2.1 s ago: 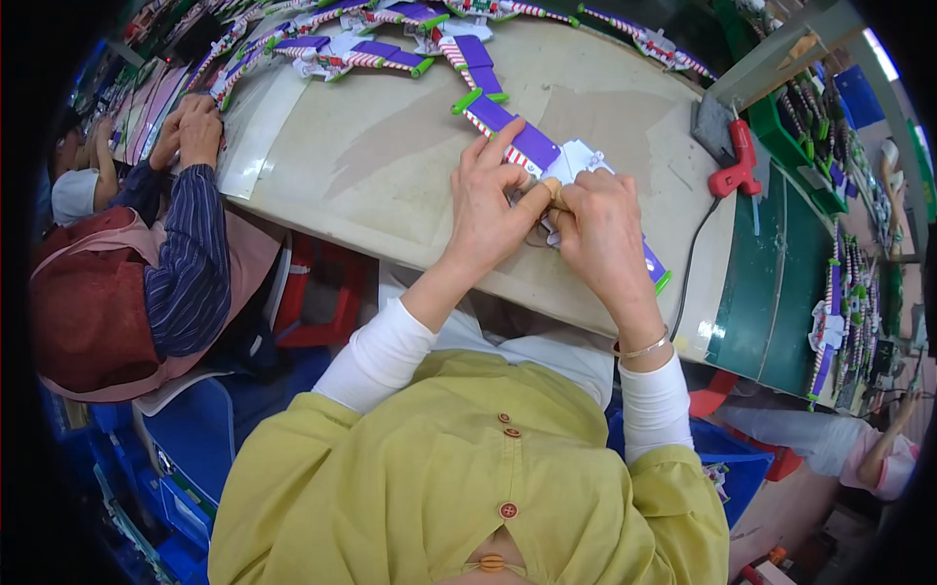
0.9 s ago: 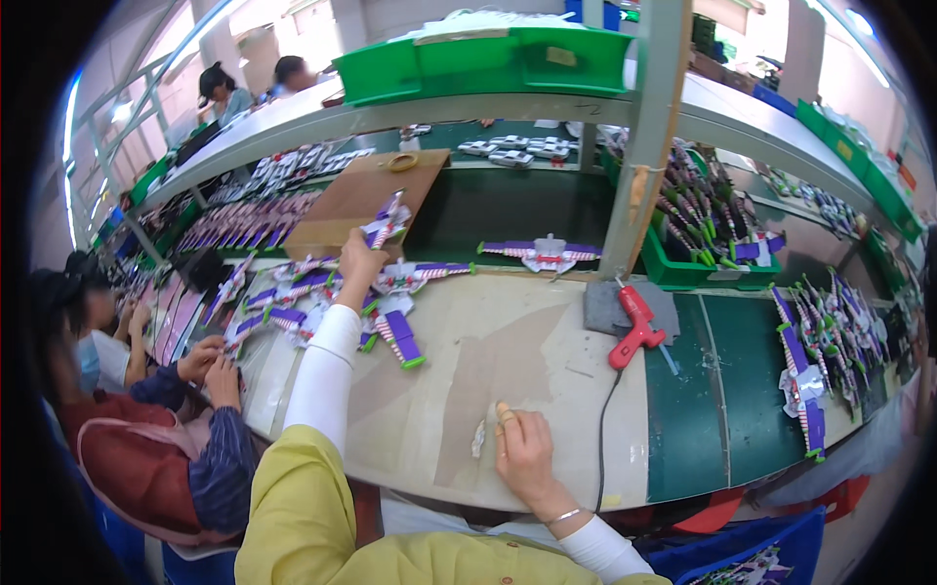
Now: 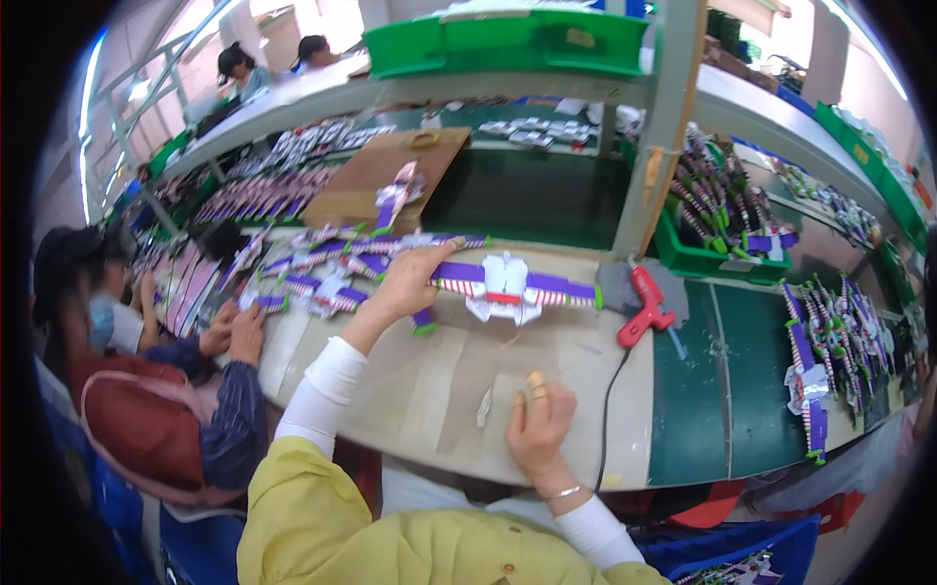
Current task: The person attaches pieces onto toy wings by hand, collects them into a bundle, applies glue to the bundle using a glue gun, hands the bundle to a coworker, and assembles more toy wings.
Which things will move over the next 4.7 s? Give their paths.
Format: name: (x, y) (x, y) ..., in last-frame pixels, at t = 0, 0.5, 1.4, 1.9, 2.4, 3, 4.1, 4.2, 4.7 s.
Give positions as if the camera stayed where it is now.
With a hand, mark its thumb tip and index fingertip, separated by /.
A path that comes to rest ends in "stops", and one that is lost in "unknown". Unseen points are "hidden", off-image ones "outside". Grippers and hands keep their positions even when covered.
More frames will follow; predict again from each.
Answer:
purple and white toy wing: (505, 290) (469, 402) (477, 399) (477, 404) (470, 398) (470, 399) (468, 396) (467, 396) (472, 388)
left hand: (432, 275)/(458, 241) (418, 402)/(415, 365) (483, 445)/(470, 437) (456, 413)/(461, 420) (469, 455)/(456, 447) (471, 455)/(467, 444) (480, 441)/(467, 429) (480, 438)/(469, 431) (478, 430)/(467, 434)
right hand: (521, 397)/(534, 375) (519, 435)/(545, 389) (515, 439)/(520, 395) (514, 450)/(513, 403) (489, 426)/(503, 370) (496, 438)/(497, 384) (493, 436)/(492, 435) (490, 435)/(490, 431) (491, 413)/(491, 408)

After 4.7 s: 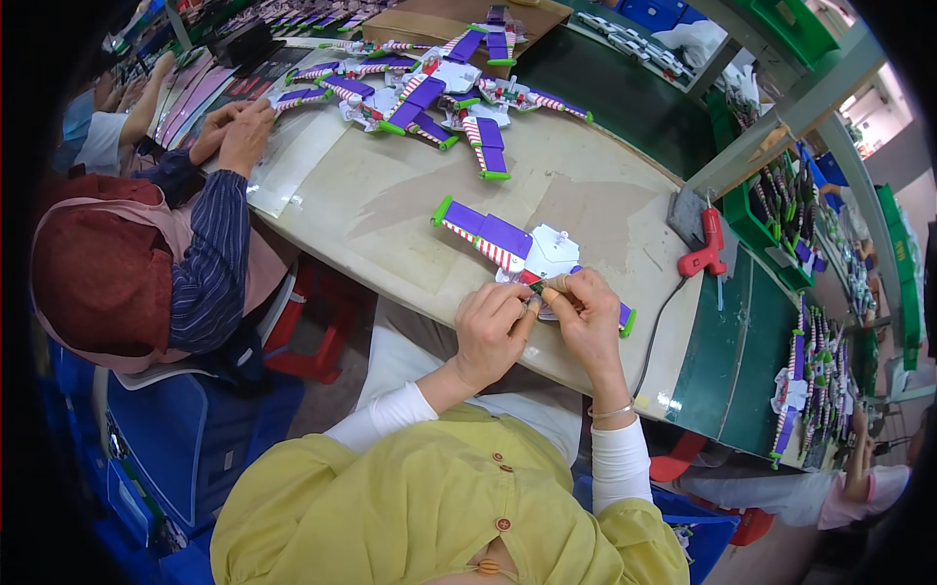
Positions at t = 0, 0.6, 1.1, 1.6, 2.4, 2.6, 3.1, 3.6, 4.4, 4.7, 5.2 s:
purple and white toy wing: (545, 259) (546, 258) (537, 272) (478, 37) (455, 26) (450, 24) (439, 19) stops
purple and white toy wing: (444, 73) (444, 73) (444, 73) hidden hidden hidden (432, 84) (341, 134) (327, 169) (328, 188) hidden
bundle of toy wings: hidden hidden hidden hidden hidden hidden (507, 108) (501, 112) (488, 128) (498, 145) (570, 174)
left hand: (533, 308)/(521, 311) (516, 297)/(504, 295) (494, 293)/(500, 239) (454, 70)/(423, 50) (409, 58)/(385, 53) (407, 96)/(386, 71) (404, 130)/(398, 129) (400, 179)/(398, 175) (414, 212)/(404, 205) (419, 237)/(419, 230) (549, 226)/(537, 208)
right hand: (550, 294)/(553, 288) (552, 300)/(548, 295) (551, 307)/(564, 265) (900, 371)/(877, 224) (827, 192)/(785, 69) (800, 150)/(751, 20) (569, 140)/(579, 107) (514, 160)/(537, 151) (441, 158)/(499, 158) (470, 197)/(492, 188) (539, 231)/(546, 216)

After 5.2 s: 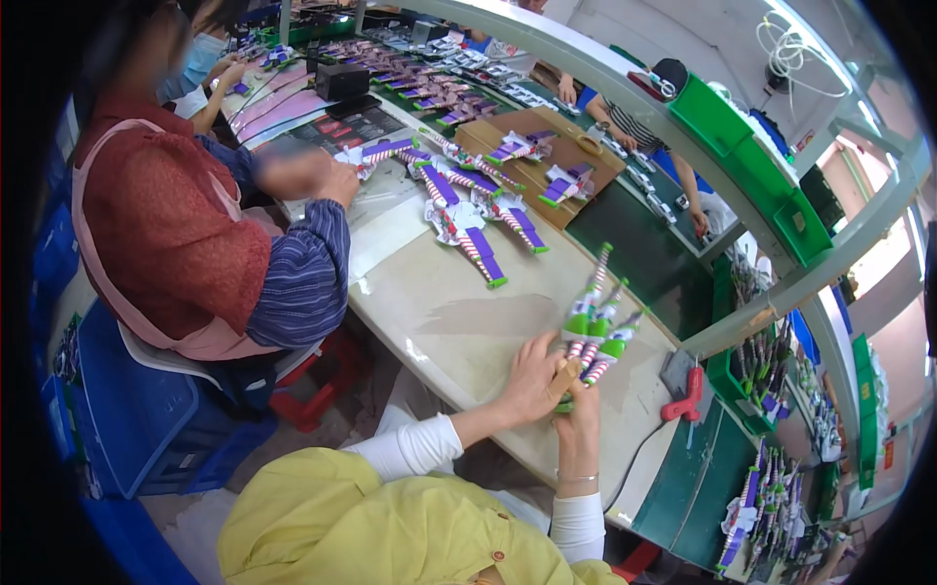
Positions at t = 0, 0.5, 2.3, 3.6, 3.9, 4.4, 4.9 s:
bundle of toy wings: (597, 329) (632, 324) (611, 336) (601, 328) stops
left hand: (574, 367)/(563, 349) (526, 248)/(527, 250) (572, 307)/(540, 292) (523, 326)/(521, 325) (529, 345)/(531, 345) (537, 330)/(534, 333) (558, 359)/(546, 341)
right hand: (562, 368)/(568, 356) (583, 366)/(608, 350) (578, 370)/(579, 354) (558, 370)/(571, 354) (552, 376)/(589, 365) (555, 372)/(586, 364) (559, 369)/(559, 358)

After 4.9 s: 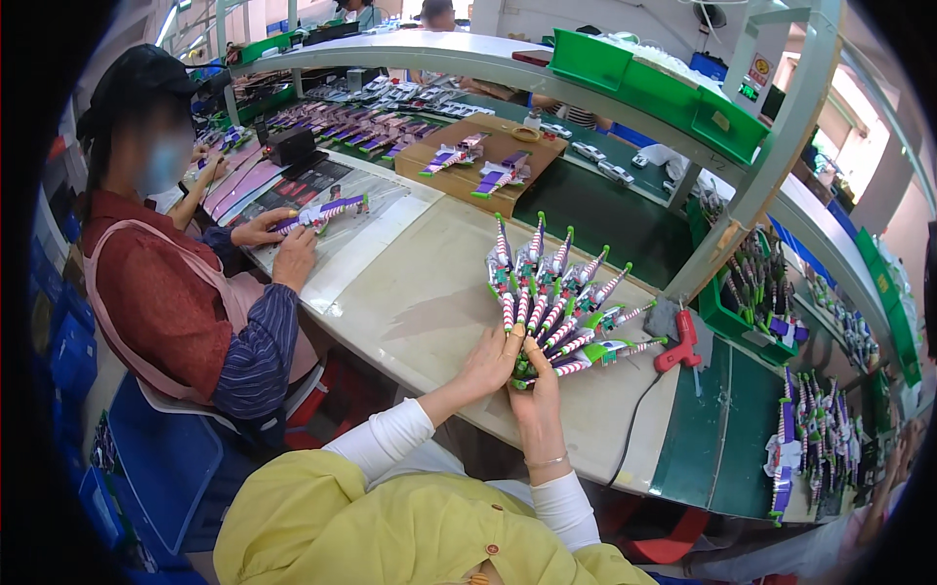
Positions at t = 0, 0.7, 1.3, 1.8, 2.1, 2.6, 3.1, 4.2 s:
purple and white toy wing: hidden (469, 220) (448, 219) (431, 215) (482, 278) hidden hidden hidden
left hand: (521, 332)/(513, 321) (453, 230)/(481, 256) (480, 225)/(483, 229) (464, 220)/(461, 221) (476, 297)/(490, 316) (512, 298)/(537, 312) (535, 335)/(537, 338) (538, 352)/(541, 356)
right hand: (529, 343)/(529, 333) (541, 347)/(535, 341) (539, 362)/(525, 356) (531, 362)/(519, 353) (528, 359)/(523, 350) (527, 353)/(539, 341) (546, 344)/(586, 346) (573, 348)/(614, 346)

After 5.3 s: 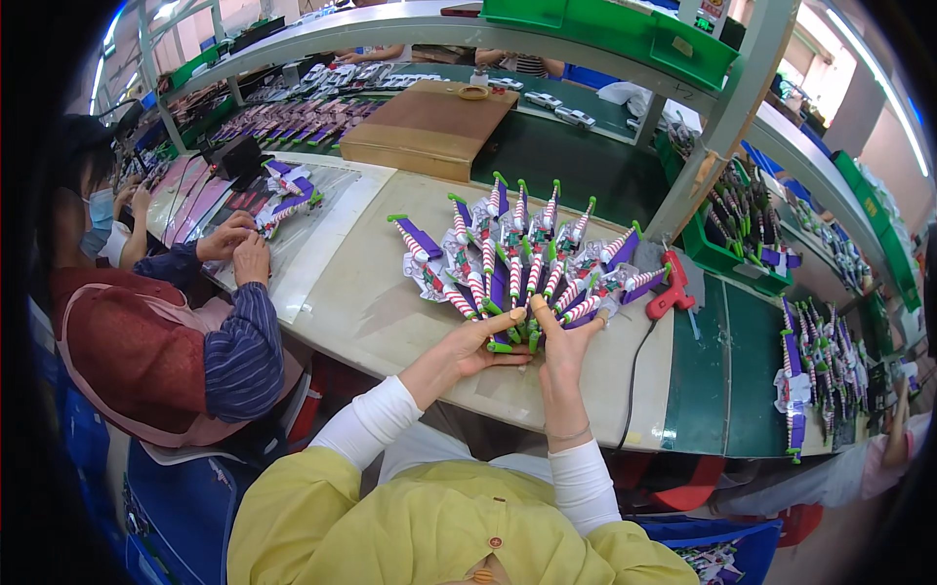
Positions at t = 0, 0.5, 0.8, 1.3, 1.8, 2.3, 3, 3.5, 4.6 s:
red glue gun: (674, 287) (674, 287) (674, 287) (674, 287) (674, 287) (687, 286) (634, 318) (634, 315) (645, 307)
left hand: (516, 312)/(524, 319) (517, 316)/(525, 323) (502, 318)/(511, 318) (503, 329)/(511, 324) (517, 334)/(522, 334) stops
right hand: (536, 300)/(597, 299) (549, 311)/(593, 303) (548, 296)/(594, 306) (545, 303)/(586, 321) (596, 325)/(637, 332) (690, 286)/(669, 292) (621, 348)/(618, 340) (625, 340)/(624, 334) (635, 333)/(646, 324)

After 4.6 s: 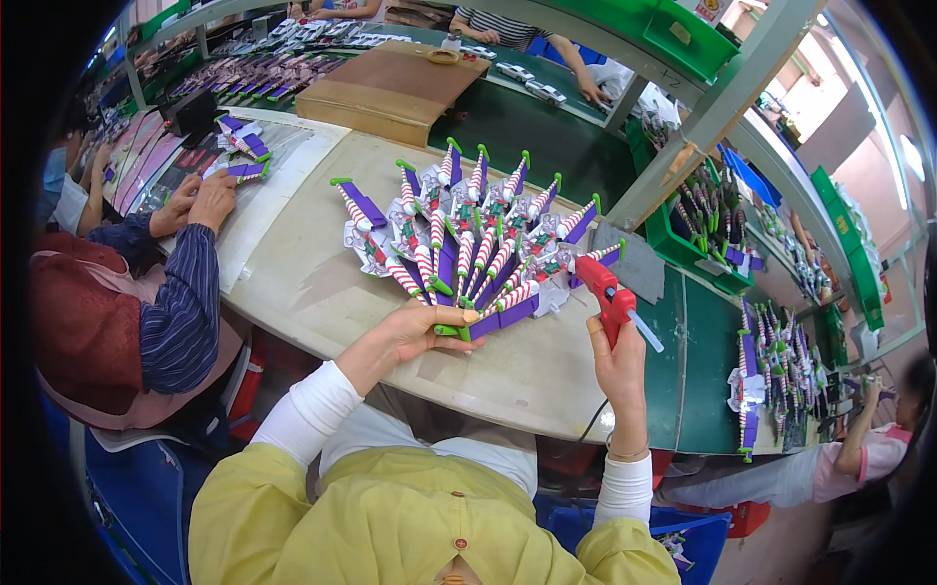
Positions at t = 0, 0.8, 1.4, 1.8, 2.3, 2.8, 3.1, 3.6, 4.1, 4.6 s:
red glue gun: (608, 295) (597, 254) (592, 235) (606, 226) (594, 229) (570, 228) (571, 220) (582, 207) (573, 207) (539, 208)
right hand: (592, 321)/(604, 312) (588, 285)/(592, 277) (586, 267)/(593, 261) (600, 250)/(603, 251) (588, 259)/(604, 243) (567, 260)/(571, 251) (569, 254)/(572, 247) (574, 229)/(576, 232) (564, 236)/(575, 225) (540, 241)/(549, 223)

